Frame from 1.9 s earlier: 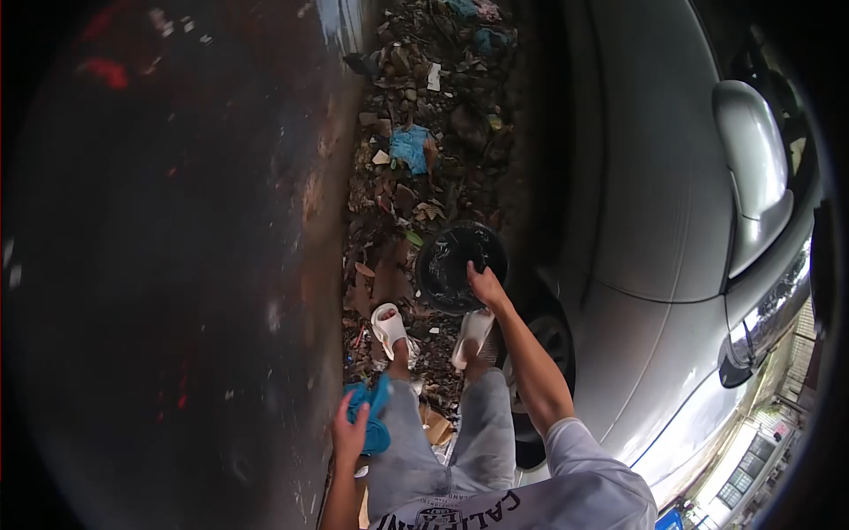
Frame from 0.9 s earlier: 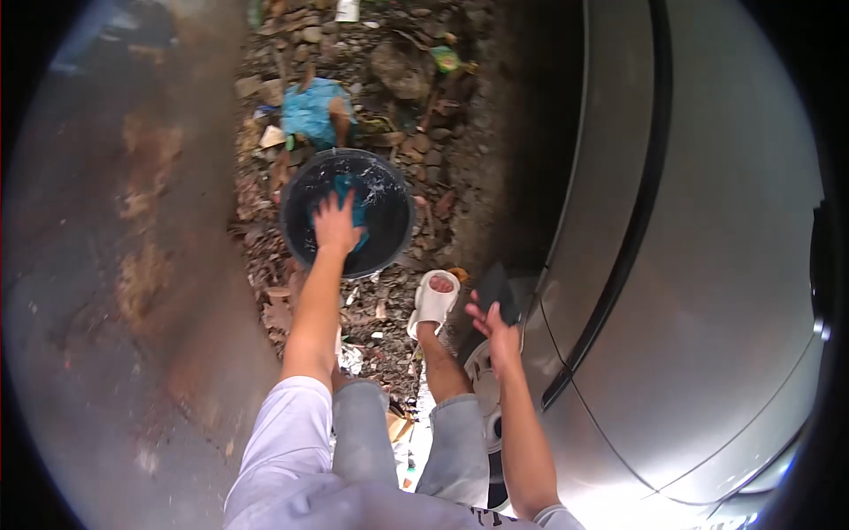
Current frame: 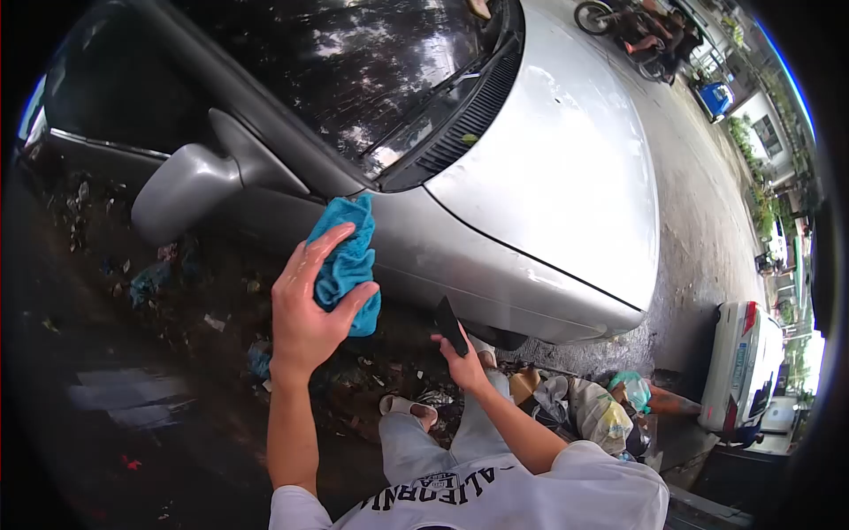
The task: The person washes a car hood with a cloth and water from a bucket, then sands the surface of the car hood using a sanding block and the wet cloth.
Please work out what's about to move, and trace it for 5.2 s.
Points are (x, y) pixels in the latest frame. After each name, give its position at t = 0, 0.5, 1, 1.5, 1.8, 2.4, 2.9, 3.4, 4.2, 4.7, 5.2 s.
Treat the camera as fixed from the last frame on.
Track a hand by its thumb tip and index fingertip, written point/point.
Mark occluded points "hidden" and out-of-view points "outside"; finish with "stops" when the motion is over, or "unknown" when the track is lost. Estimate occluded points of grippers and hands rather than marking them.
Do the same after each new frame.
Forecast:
blue cloth: (346, 262) (526, 112) (473, 160) (446, 153) stops
dark gray sanding block: (451, 327) (600, 298) (614, 156) (536, 84) (511, 145) (539, 74) (531, 69) (528, 76) (536, 70) (530, 85) (528, 86)
left hand: (373, 285)/(347, 229) (540, 111)/(535, 90) (472, 160)/(464, 133) (450, 163)/(437, 137) stops
right hand: (442, 341)/(447, 314) (600, 306)/(592, 294) (611, 170)/(616, 143) (529, 88)/(531, 73) (500, 152)/(505, 122) (518, 76)/(525, 64) (516, 67)/(525, 57) (511, 76)/(520, 62) (523, 69)/(528, 58) (518, 91)/(522, 73) (516, 89)/(520, 72)

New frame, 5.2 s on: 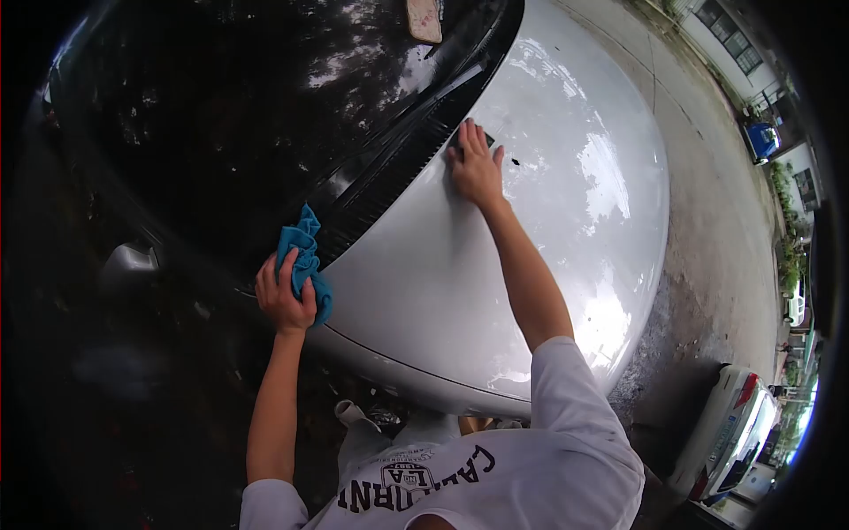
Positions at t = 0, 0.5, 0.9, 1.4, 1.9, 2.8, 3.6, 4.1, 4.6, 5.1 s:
blue cloth: (304, 262) (304, 261) (304, 259) (303, 258) (306, 260) (190, 238) (206, 247) (197, 234) (198, 233) (208, 247)
dark gray sanding block: (471, 143) (474, 136) (463, 163) (465, 174) (412, 242) (329, 295) (332, 301) (363, 273) (426, 205) (378, 311)
left hand: (308, 276)/(294, 249) (309, 277)/(293, 249) (310, 277)/(294, 249) (309, 277)/(291, 251) (308, 277)/(293, 249) (192, 222)/(168, 215) (204, 233)/(173, 227) (210, 226)/(184, 221) (209, 227)/(184, 224) (209, 234)/(176, 227)
right hand: (449, 150)/(464, 122) (452, 142)/(467, 117) (442, 176)/(459, 143) (446, 186)/(463, 150) (397, 247)/(417, 205) (312, 320)/(314, 281) (338, 324)/(307, 294) (346, 300)/(346, 257) (404, 213)/(419, 177) (370, 341)/(362, 303)

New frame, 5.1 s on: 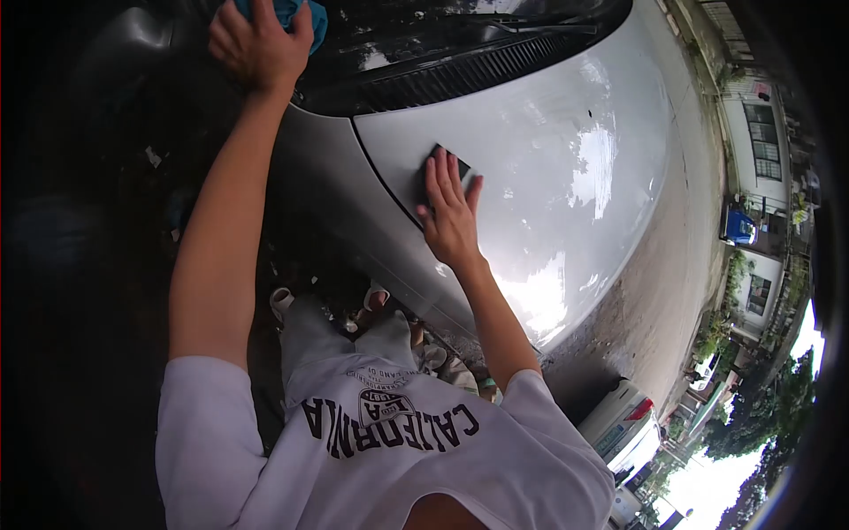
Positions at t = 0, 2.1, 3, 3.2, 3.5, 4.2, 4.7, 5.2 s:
blue cloth: (289, 19) hidden (284, 7) (288, 6) (290, 6) (282, 8) stops
dark gray sanding block: (444, 176) hidden (504, 105) (511, 103) (538, 84) (524, 115) (561, 82) (601, 68)

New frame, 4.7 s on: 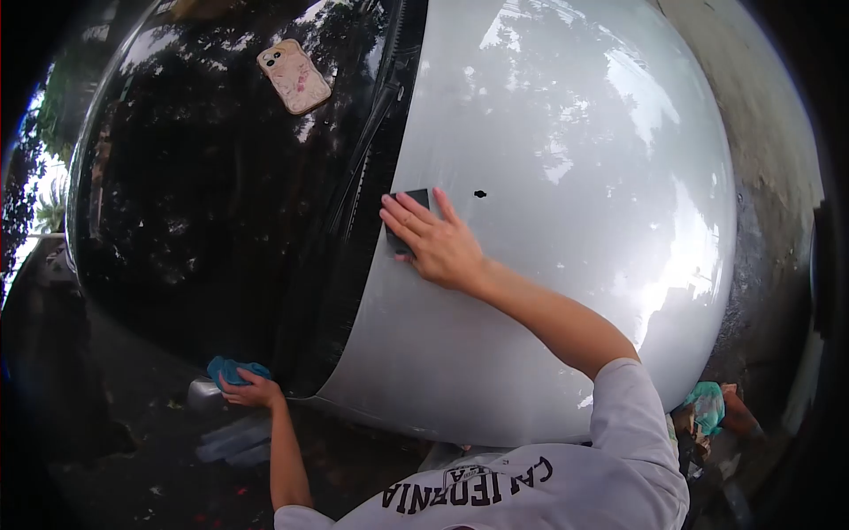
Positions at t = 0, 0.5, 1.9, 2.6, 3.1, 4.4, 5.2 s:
dark gray sanding block: (407, 220) (438, 116) (437, 272) (408, 206) (420, 159) (388, 346) (367, 375)
right hand: (398, 232)/(394, 188) (413, 152)/(416, 113) (426, 300)/(421, 260) (390, 232)/(395, 188) (404, 161)/(402, 125) (381, 359)/(370, 321) (376, 385)/(359, 361)

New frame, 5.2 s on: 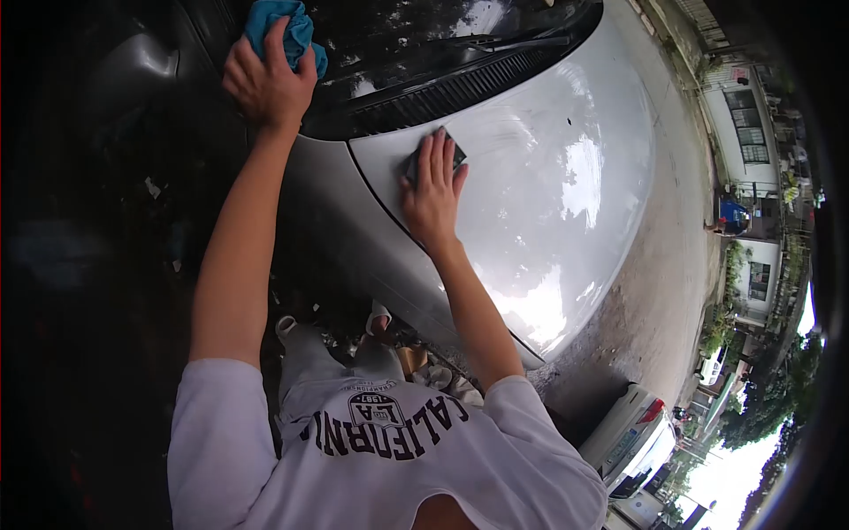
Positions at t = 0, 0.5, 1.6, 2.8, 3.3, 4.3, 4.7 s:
blue cloth: (287, 36) (302, 54) (295, 55) (290, 38) (285, 41) (281, 42) (288, 38)
dark gray sanding block: (434, 159) (440, 231) (397, 158) (568, 78) (553, 89) (585, 54) (536, 103)
left hand: (306, 45)/(287, 17) (302, 55)/(280, 17) (302, 49)/(279, 17) (301, 44)/(282, 19) (292, 43)/(273, 23) (291, 46)/(265, 28) (300, 44)/(281, 19)
right hand: (426, 176)/(448, 139) (427, 251)/(409, 214) (420, 147)/(453, 113) (548, 71)/(563, 64) (545, 80)/(557, 70) (574, 44)/(581, 43) (516, 99)/(536, 86)

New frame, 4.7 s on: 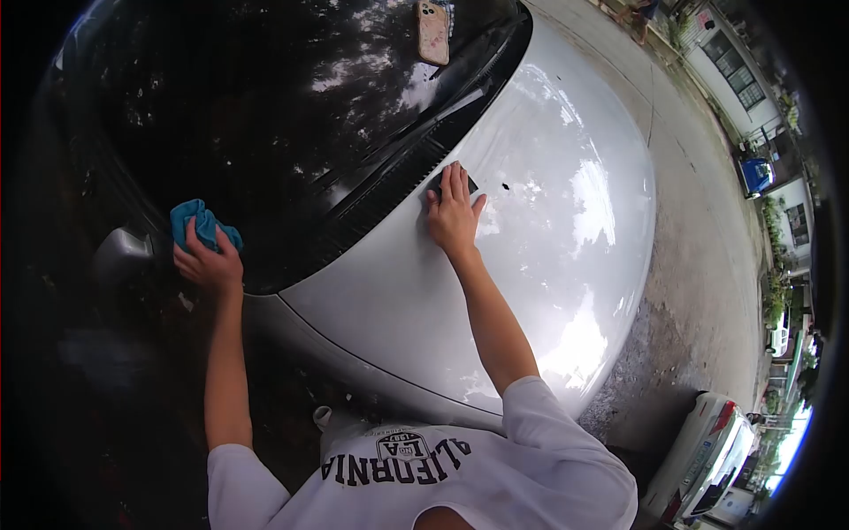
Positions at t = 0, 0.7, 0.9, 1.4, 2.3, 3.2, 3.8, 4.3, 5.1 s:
dark gray sanding block: (454, 185) (333, 313) (355, 326) (312, 309) (426, 215) (530, 76) (451, 189) (451, 184) (534, 61)
left hand: (216, 227)/(191, 218) (223, 231)/(194, 222) (222, 229)/(191, 220) (221, 238)/(189, 222) (217, 228)/(194, 218) (203, 237)/(182, 228) (217, 227)/(194, 218) (222, 232)/(198, 220) (201, 246)/(180, 237)
right hand: (430, 192)/(449, 166) (343, 347)/(320, 314) (360, 351)/(334, 323) (322, 334)/(299, 303) (414, 228)/(425, 192) (515, 70)/(526, 66) (428, 199)/(447, 171) (434, 190)/(446, 167) (523, 56)/(530, 55)

